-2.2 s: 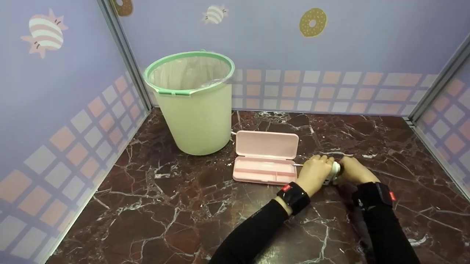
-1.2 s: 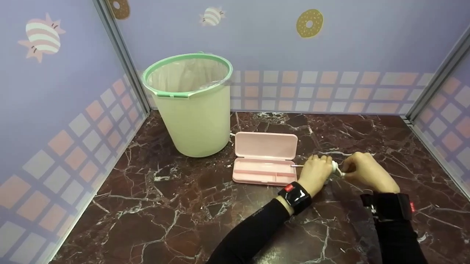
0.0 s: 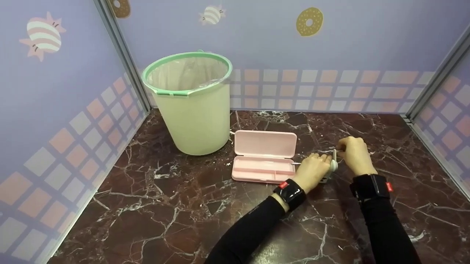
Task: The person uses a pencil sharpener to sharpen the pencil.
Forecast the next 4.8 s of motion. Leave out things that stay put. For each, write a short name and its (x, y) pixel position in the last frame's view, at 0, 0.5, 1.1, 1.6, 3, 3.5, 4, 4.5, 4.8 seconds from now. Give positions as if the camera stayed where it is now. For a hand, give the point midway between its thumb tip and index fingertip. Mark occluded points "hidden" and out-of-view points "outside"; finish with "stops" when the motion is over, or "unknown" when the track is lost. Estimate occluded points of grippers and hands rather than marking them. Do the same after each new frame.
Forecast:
right hand: (334, 148) (334, 150) (330, 167) (330, 175) (339, 169) (340, 159) (339, 152) (332, 153) (331, 163)

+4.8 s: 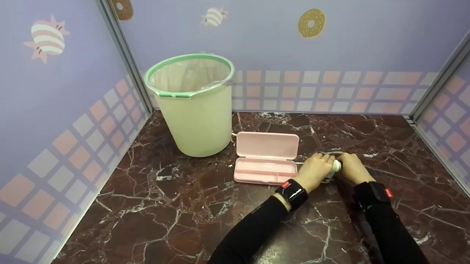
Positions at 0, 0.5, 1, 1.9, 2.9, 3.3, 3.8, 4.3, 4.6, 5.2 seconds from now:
right hand: (333, 165) (335, 177) (343, 177) (342, 153) (339, 148) (338, 149) (334, 156) (334, 161) (334, 166) (334, 174)

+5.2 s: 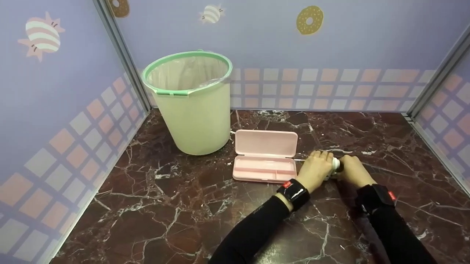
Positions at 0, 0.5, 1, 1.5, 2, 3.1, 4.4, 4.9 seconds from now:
right hand: (332, 172) (333, 177) (340, 177) (342, 167) (341, 152) (332, 156) (337, 178) (340, 172)

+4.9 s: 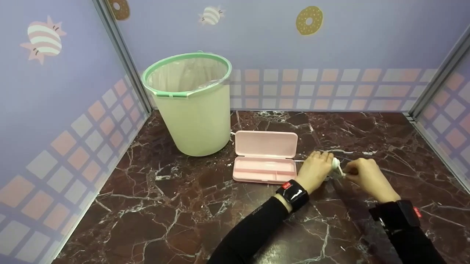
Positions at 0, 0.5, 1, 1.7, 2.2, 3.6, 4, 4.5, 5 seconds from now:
right hand: (340, 173) (342, 161) (341, 155) (338, 147) (334, 149) (332, 173) (333, 176) (338, 178) (343, 171)

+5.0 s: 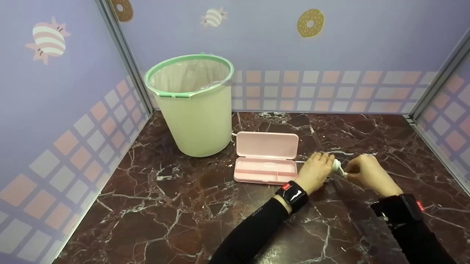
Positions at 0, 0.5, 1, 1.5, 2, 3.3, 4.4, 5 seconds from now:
right hand: (343, 173) (344, 162) (342, 156) (339, 150) (336, 148) (333, 166) (338, 181) (341, 176)

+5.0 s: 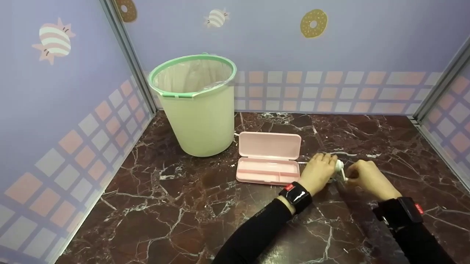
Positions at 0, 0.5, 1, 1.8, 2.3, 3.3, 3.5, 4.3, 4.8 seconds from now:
right hand: (344, 177) (347, 167) (343, 159) (340, 149) (337, 164) (341, 181) (345, 179) (346, 170) (345, 163)

